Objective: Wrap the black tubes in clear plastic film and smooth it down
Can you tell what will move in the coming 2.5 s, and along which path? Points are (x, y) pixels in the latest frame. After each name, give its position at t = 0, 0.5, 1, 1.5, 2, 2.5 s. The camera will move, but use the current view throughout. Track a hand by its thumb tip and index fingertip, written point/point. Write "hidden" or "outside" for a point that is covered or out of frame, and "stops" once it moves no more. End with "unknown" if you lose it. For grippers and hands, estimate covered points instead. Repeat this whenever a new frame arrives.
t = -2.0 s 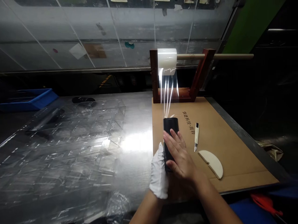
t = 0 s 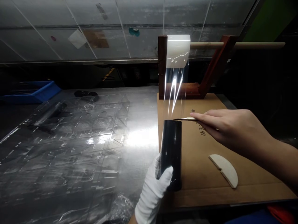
black plastic tube: (171, 154) (170, 156) (173, 158) (172, 157) (189, 170) (175, 182)
craft knife with cream handle: (191, 119) (198, 125) (195, 121) (186, 120) (182, 138) (183, 143)
left hand: (171, 164)/(167, 150) (164, 165)/(165, 150) (169, 166)/(170, 151) (170, 167)/(169, 154) (187, 200)/(182, 181) (175, 199)/(172, 179)
right hand: (203, 122)/(192, 116) (208, 126)/(199, 124) (198, 124)/(190, 120) (189, 122)/(182, 119) (181, 140)/(176, 139) (197, 154)/(190, 134)

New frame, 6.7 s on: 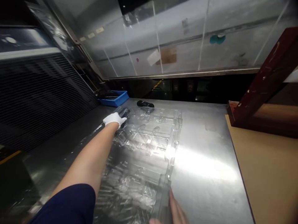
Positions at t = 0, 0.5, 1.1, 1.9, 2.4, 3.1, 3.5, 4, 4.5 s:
black plastic tube: (121, 116) (117, 113) (126, 127) hidden hidden hidden hidden hidden hidden
left hand: (123, 118)/(118, 116) (121, 114)/(119, 111) (114, 128)/(124, 115) unknown

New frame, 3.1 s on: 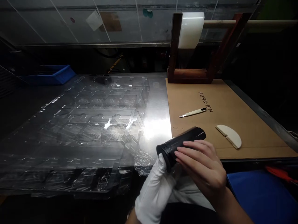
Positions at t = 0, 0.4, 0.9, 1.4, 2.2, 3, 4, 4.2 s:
black plastic tube: (181, 147) (178, 146) (177, 147) (175, 147) (173, 149) (171, 149) (174, 150) (177, 151)
left hand: (165, 153)/(169, 143) (164, 150)/(168, 138) (163, 156)/(167, 148) (165, 158)/(169, 147) (167, 159)/(169, 148) (164, 162)/(166, 149) (170, 163)/(170, 151) (177, 170)/(173, 161)
right hand: (181, 159)/(177, 155) (184, 162)/(177, 158) (183, 163)/(178, 160) (186, 165)/(178, 161) (184, 167)/(178, 162) (185, 168)/(180, 162) (193, 158)/(190, 145) (189, 152)/(191, 158)

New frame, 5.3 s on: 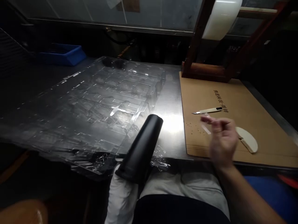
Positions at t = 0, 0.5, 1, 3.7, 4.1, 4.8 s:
black plastic tube: (141, 148) (117, 166) (174, 152) (197, 141) (196, 144) (200, 145)
white half-round smoothing pad: (248, 139) (248, 139) (248, 139) (209, 141) (216, 127) (213, 142)
scrap of clear plastic film: (206, 128) (158, 150) hidden hidden hidden hidden
left hand: (136, 164)/(137, 159) (120, 175)/(120, 163) (162, 168)/(163, 158) (199, 147)/(193, 150) (199, 158)/(194, 159) (210, 165)/(200, 161)
right hand: (216, 125)/(215, 124) (145, 179)/(143, 155) (219, 160)/(213, 150) (213, 139)/(206, 131) (219, 137)/(212, 129) (219, 142)/(211, 135)

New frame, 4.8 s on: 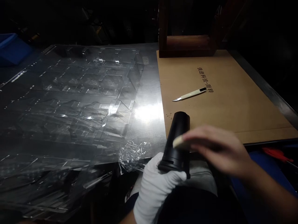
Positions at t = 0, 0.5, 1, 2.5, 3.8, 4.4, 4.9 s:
black plastic tube: (176, 144) (174, 144) (168, 140) (159, 134) (164, 138) (166, 141) (166, 141)
white half-round smoothing pad: (185, 142) (185, 141) (186, 120) (207, 125) (169, 142) (181, 123) (181, 118)
left hand: (185, 170)/(177, 163) (184, 172)/(174, 165) (163, 154)/(166, 152) (139, 141)/(142, 135) (149, 154)/(156, 143) (154, 156)/(158, 149) (158, 153)/(162, 153)
right hand: (194, 139)/(183, 134) (195, 141)/(185, 135) (191, 134)/(185, 124) (205, 120)/(206, 112) (181, 136)/(174, 125) (184, 123)/(180, 114) (186, 117)/(180, 109)

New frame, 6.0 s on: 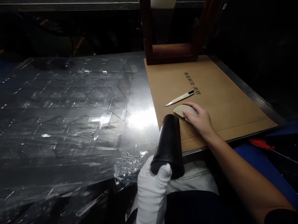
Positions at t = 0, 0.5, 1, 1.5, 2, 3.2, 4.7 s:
black plastic tube: (169, 146) (174, 147) (177, 149) (177, 151) (177, 152) (187, 158) (177, 151)
white half-round smoothing pad: (185, 113) (194, 116) (190, 113) (182, 119) (179, 118) (185, 123) (187, 114)
left hand: (163, 164)/(165, 166) (184, 168)/(176, 172) (193, 180)/(184, 181) (185, 182)/(181, 185) (186, 180)/(183, 189) (189, 185)/(196, 195) (184, 181)/(180, 182)
right hand: (185, 112)/(182, 105) (193, 115)/(191, 108) (192, 113)/(188, 106) (188, 120)/(178, 115) (188, 121)/(177, 115) (194, 124)/(180, 123) (187, 112)/(182, 105)

